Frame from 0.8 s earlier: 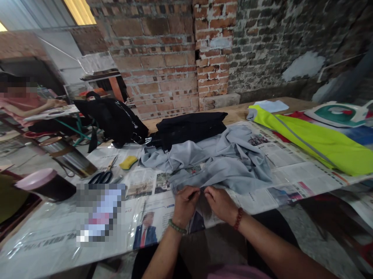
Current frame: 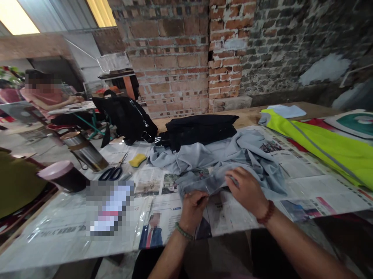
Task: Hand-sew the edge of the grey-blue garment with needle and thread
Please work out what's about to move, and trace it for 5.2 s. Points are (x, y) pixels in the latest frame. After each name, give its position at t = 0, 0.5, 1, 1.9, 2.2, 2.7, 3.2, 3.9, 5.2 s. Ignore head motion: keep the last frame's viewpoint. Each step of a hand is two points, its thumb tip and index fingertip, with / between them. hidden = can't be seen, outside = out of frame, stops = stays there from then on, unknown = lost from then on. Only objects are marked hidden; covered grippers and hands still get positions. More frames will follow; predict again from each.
sewing needle with thread: (207, 190) (205, 190) (207, 177) (211, 135) (218, 122) (222, 127) (240, 167) (217, 197) (216, 193)
left hand: (206, 199)/(210, 199) (204, 198)/(208, 196) (205, 197)/(208, 198) (205, 198)/(207, 197) (204, 197)/(207, 197) (204, 197)/(207, 198) (208, 209)/(214, 204) (210, 212)/(214, 213) (212, 211)/(216, 212)
right hand: (224, 181)/(223, 182) (207, 190)/(206, 191) (207, 177)/(208, 179) (211, 138)/(209, 138) (217, 125)/(215, 127) (220, 132)/(219, 133) (241, 169)/(239, 170) (227, 197)/(217, 198) (220, 200)/(213, 194)

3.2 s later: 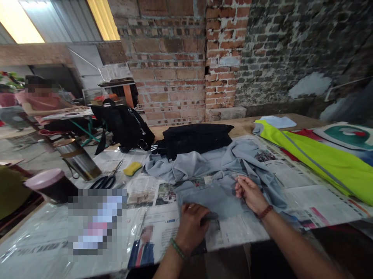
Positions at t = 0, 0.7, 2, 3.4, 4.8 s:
sewing needle with thread: (237, 177) (213, 208) (213, 203) (207, 213) (203, 210)
left hand: (204, 221)/(211, 215) (206, 224)/(211, 225) (209, 223)/(213, 224) (206, 215)/(207, 226) (204, 214)/(205, 225)
right hand: (238, 178)/(236, 179) (223, 208)/(214, 209) (216, 211)/(209, 204) (215, 219)/(208, 213) (210, 208)/(207, 208)

